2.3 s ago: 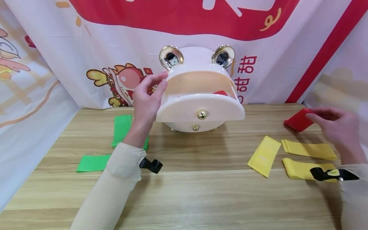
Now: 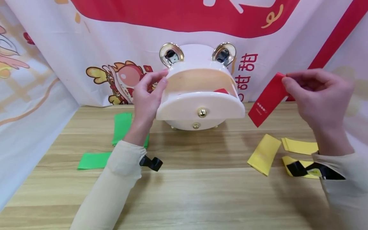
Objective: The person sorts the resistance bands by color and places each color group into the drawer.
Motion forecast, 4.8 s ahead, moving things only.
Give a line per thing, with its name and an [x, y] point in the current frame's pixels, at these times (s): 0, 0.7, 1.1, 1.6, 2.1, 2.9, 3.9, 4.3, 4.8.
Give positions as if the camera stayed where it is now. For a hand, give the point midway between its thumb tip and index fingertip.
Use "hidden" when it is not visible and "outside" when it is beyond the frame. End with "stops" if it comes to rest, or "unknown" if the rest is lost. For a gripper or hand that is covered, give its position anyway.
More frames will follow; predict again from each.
red resistance band: [268, 100] [258, 65] [240, 57] [242, 64] [225, 74] [195, 84] [180, 90] stops
right hand: [285, 72] [282, 20] [260, 16] [259, 28] [233, 47] [193, 76] [209, 77] [210, 107] [201, 116]

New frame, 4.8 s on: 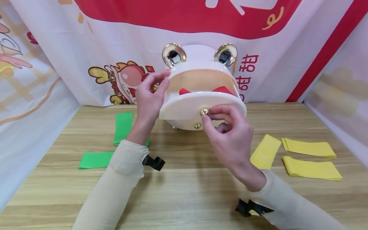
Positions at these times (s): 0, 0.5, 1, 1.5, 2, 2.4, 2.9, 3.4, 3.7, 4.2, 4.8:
white arched drawer with gold knob: [202, 102] [203, 101] [203, 93] [201, 87] [201, 83] stops
white rectangular drawer with gold knob: hidden hidden [197, 109] [197, 109] [197, 109] [197, 109] [197, 109] [199, 108] [200, 108] [201, 111] [202, 117]
right hand: [204, 115] [203, 114] [202, 103] [200, 94] [200, 90] [200, 90] [200, 106] [195, 110] [196, 110] [198, 115] [199, 125]

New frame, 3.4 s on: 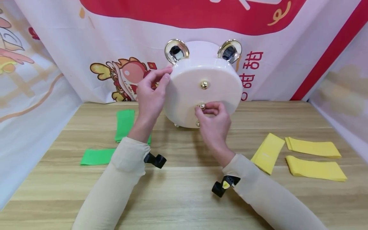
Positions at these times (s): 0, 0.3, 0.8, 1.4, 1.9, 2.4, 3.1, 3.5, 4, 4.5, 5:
white rectangular drawer with gold knob: [202, 105] [202, 106] [203, 109] [205, 115] [205, 118] stops
right hand: [197, 107] [198, 108] [200, 113] [201, 123] [202, 128] [201, 132] [203, 131] [255, 108] [271, 114] [271, 129] [268, 136]

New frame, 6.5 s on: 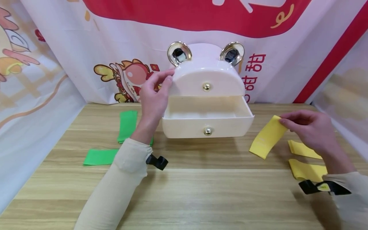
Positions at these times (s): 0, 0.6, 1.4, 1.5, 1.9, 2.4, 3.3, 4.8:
yellow resistance band: [268, 137] [269, 127] [278, 98] [276, 91] [257, 79] [242, 92] [214, 107] [225, 116]
right hand: [278, 119] [282, 108] [294, 67] [295, 56] [276, 43] [255, 67] [216, 100] [269, 92]

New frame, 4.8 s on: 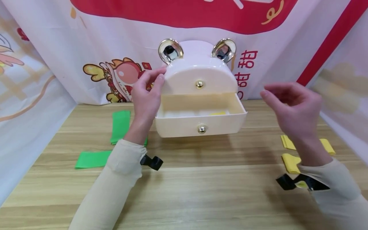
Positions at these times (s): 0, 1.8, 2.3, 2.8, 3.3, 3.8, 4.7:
yellow resistance band: [293, 144] [293, 144] [300, 144] [308, 144] [306, 137] [301, 125] [271, 101]
right hand: [261, 88] [325, 141] unknown

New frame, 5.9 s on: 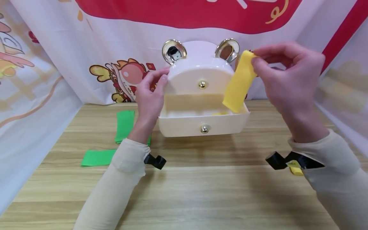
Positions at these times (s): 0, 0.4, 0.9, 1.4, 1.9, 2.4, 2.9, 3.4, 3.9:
yellow resistance band: [241, 82] [238, 94] [223, 99] [203, 103] [214, 113] stops
right hand: [253, 50] [246, 71] [227, 86] [202, 99] [192, 103] [207, 96] [257, 89] [290, 109] [292, 135]

